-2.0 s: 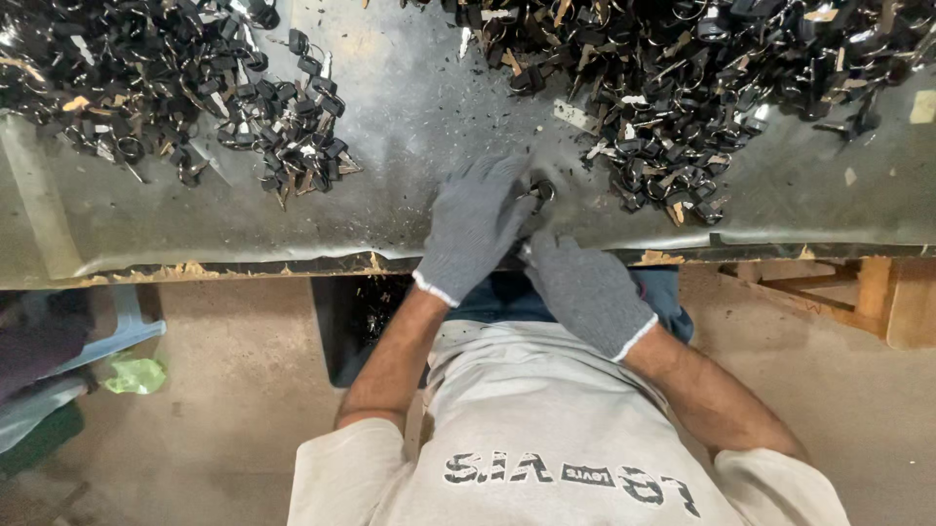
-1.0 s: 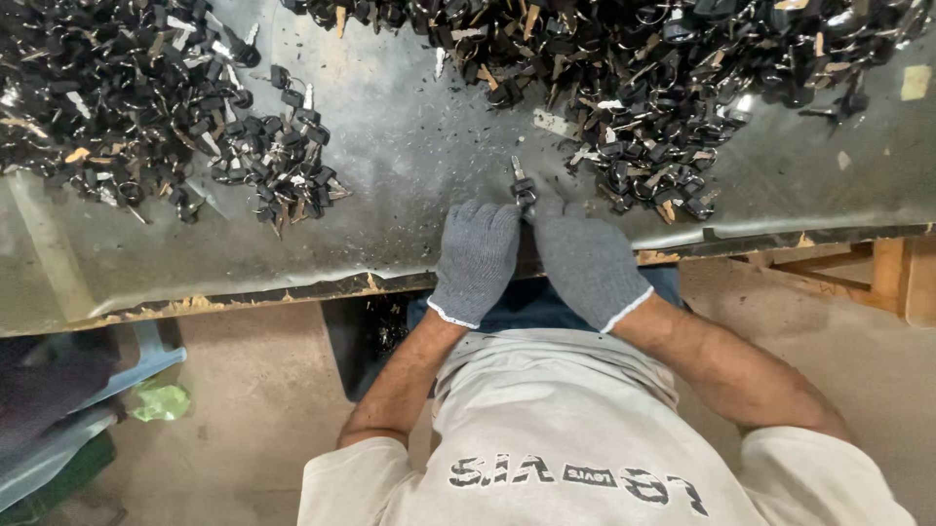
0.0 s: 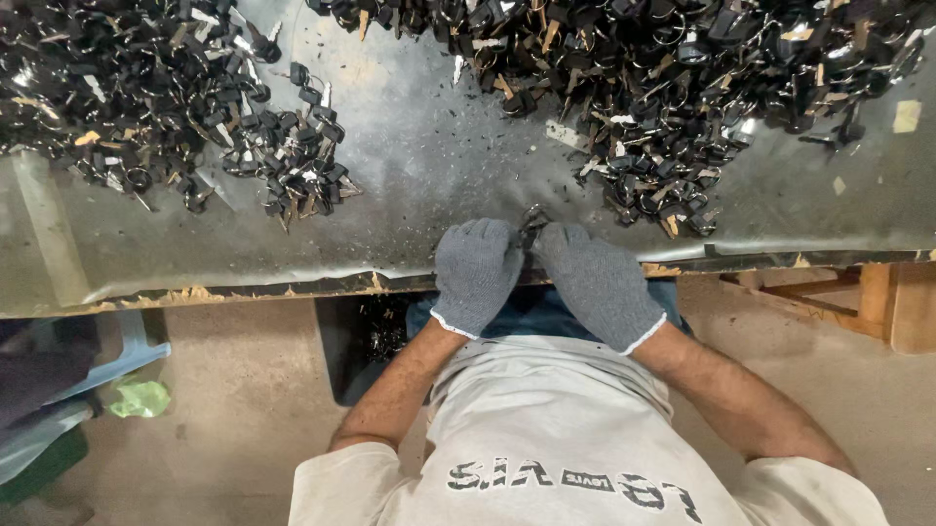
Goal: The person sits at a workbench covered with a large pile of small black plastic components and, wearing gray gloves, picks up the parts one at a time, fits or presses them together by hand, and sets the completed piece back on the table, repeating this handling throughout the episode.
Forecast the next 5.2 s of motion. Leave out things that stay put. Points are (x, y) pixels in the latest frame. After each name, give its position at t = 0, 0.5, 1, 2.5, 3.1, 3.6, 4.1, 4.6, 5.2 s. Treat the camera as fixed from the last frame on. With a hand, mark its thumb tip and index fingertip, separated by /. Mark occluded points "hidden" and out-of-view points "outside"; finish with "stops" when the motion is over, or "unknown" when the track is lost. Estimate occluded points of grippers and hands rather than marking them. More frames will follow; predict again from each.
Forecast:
small metal hand tool: (539, 223) (542, 222) (541, 229) hidden (547, 203) (536, 228) (514, 261) (544, 211) hidden
black-headed keys on a ring: (532, 224) (519, 209) hidden hidden hidden hidden hidden hidden hidden
black-headed keys on a ring: hidden hidden (529, 98) (543, 201) (532, 192) (543, 200) hidden hidden hidden
black-headed keys on a ring: hidden hidden hidden hidden hidden hidden (554, 197) (535, 184) (529, 190)
left hand: (519, 243)/(511, 237) (502, 229)/(490, 236) (516, 124)/(523, 101) (516, 237)/(522, 213) (513, 225)/(508, 178) (522, 233)/(516, 236) (553, 194)/(572, 173) (526, 221)/(523, 201) (523, 218)/(523, 204)
right hand: (556, 254)/(556, 238) (547, 243)/(552, 202) (548, 248)/(562, 231) (558, 220)/(566, 212) (542, 220)/(555, 201) (546, 234)/(563, 214) (517, 279)/(530, 259) (541, 233)/(553, 213) (559, 227)/(559, 201)

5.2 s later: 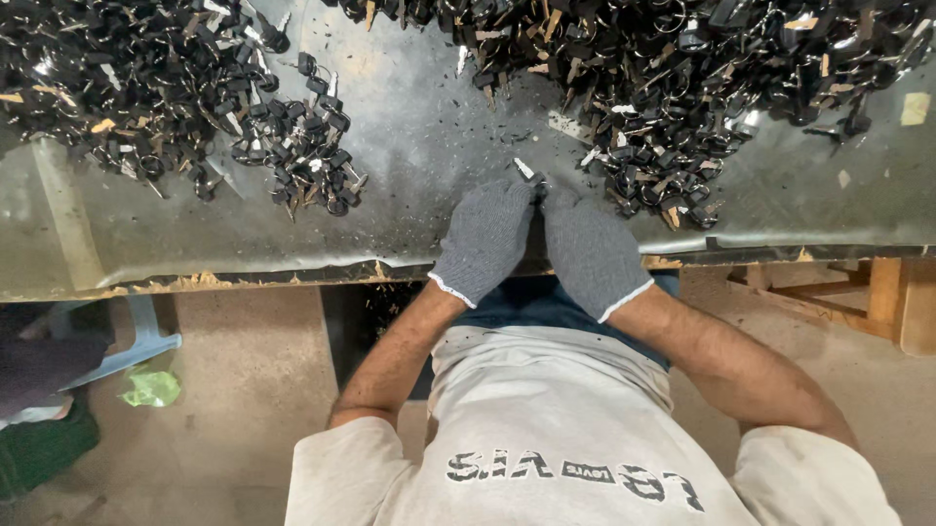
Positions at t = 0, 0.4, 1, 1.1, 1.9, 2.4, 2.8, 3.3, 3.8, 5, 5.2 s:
small metal hand tool: hidden hidden hidden (561, 202) hidden hidden hidden (558, 204) (558, 221) hidden hidden
black-headed keys on a ring: (534, 184) (539, 195) (547, 185) (548, 186) (538, 179) (551, 204) (548, 194) (515, 188) hidden hidden hidden
left hand: (527, 212)/(527, 198) (525, 223)/(529, 204) (523, 222)/(528, 201) (523, 222)/(529, 202) (523, 222)/(539, 193) (527, 224)/(521, 219) (529, 233)/(521, 233) (504, 211)/(495, 219) (555, 192)/(549, 179) (520, 222)/(519, 178) (524, 225)/(534, 198)
right hand: (563, 221)/(563, 196) (569, 218)/(578, 204) (559, 215)/(568, 199) (555, 220)/(564, 186) (560, 235)/(575, 183) (567, 236)/(584, 226) (554, 228)/(567, 179) (553, 229)/(565, 188) (559, 240)/(568, 204) (561, 229)/(576, 218) (545, 237)/(551, 202)

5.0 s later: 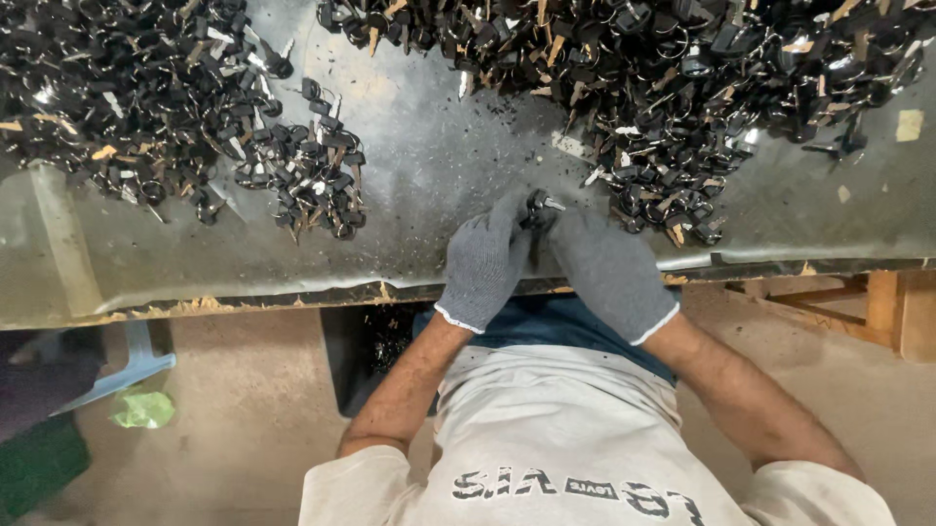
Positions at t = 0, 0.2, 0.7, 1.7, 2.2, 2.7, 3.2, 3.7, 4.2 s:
black-headed keys on a ring: (538, 207) (537, 204) (542, 229) hidden hidden hidden hidden hidden hidden
left hand: (521, 238)/(520, 195) (526, 240)/(535, 214) (526, 246)/(519, 245) (524, 231)/(521, 219) (522, 225)/(519, 217) (522, 225)/(519, 196) (523, 233)/(527, 219) (524, 231)/(525, 215) (518, 240)/(525, 208)
right hand: (563, 243)/(577, 233) (547, 252)/(552, 217) (561, 255)/(572, 240) (549, 250)/(564, 205) (567, 231)/(560, 203) (542, 246)/(547, 228) (564, 234)/(565, 209) (550, 239)/(556, 200) (553, 236)/(565, 230)

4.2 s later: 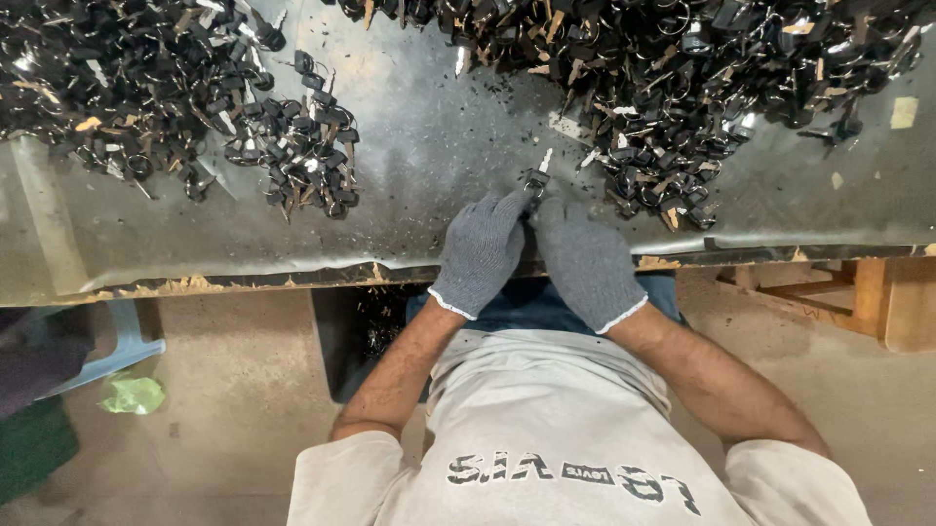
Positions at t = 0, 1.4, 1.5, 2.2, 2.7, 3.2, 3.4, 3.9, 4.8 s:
small metal hand tool: hidden (551, 217) (544, 214) (548, 218) hidden hidden hidden (548, 230) (532, 206)
black-headed keys on a ring: (537, 180) (382, 141) (359, 135) stops
left hand: (513, 226)/(521, 193) (443, 197)/(433, 198) (471, 135)/(452, 124) (522, 216)/(513, 194) (521, 215)/(520, 209) (516, 214)/(517, 208) (518, 221)/(518, 209) (530, 205)/(514, 168) (514, 222)/(513, 203)
right hand: (548, 223)/(560, 217) (551, 235)/(567, 201) (542, 230)/(562, 210) (547, 233)/(557, 185) (563, 222)/(568, 204) (557, 217)/(563, 198) (549, 227)/(559, 194) (552, 239)/(559, 195) (529, 225)/(544, 199)

